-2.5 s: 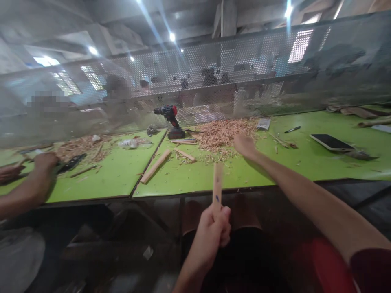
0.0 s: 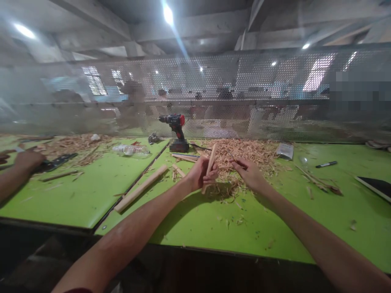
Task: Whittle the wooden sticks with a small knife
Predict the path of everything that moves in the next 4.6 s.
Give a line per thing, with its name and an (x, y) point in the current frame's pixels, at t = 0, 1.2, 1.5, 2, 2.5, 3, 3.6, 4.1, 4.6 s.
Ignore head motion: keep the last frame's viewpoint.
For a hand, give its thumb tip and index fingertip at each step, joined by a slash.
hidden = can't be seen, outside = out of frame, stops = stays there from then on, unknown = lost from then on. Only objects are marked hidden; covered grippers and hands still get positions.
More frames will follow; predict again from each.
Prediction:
flat wooden stick with blue marks: (210, 167) (205, 168) (211, 167) (213, 155) (217, 150) (220, 151) (220, 152) stops
small dark-handled knife: (239, 164) (237, 158) (237, 158) (249, 153) (235, 161) (229, 168) (225, 167) stops
left hand: (214, 160)/(212, 167) (205, 147)/(204, 146) (198, 146)/(196, 144) (206, 157)/(202, 154) (215, 165)/(214, 162) (228, 167)/(217, 169) (229, 168)/(214, 174) (224, 169)/(212, 173) (231, 168)/(214, 176)
right hand: (230, 162)/(226, 164) (232, 158)/(231, 163) (233, 158)/(233, 163) (243, 152)/(244, 159) (230, 160)/(225, 163) (223, 167)/(219, 168) (224, 168)/(219, 172) (224, 167)/(220, 169) (223, 169)/(219, 172)

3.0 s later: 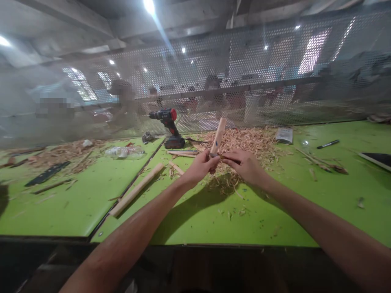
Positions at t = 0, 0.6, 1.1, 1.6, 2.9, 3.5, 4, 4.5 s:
flat wooden stick with blue marks: (217, 141) (216, 142) (214, 147) (215, 145) (208, 142) (217, 150) (213, 146) (201, 150)
small dark-handled knife: (227, 158) (224, 158) (222, 156) (221, 159) (241, 148) stops
left hand: (226, 156)/(215, 160) (227, 158)/(213, 166) (222, 159)/(211, 165) (229, 157)/(212, 167) (200, 157)/(207, 168) (221, 182)/(217, 178) (222, 177)/(212, 174) (198, 178)/(200, 180)
right hand: (221, 158)/(217, 159) (222, 158)/(218, 163) (222, 157)/(219, 160) (222, 160)/(218, 163) (230, 146)/(233, 156) stops

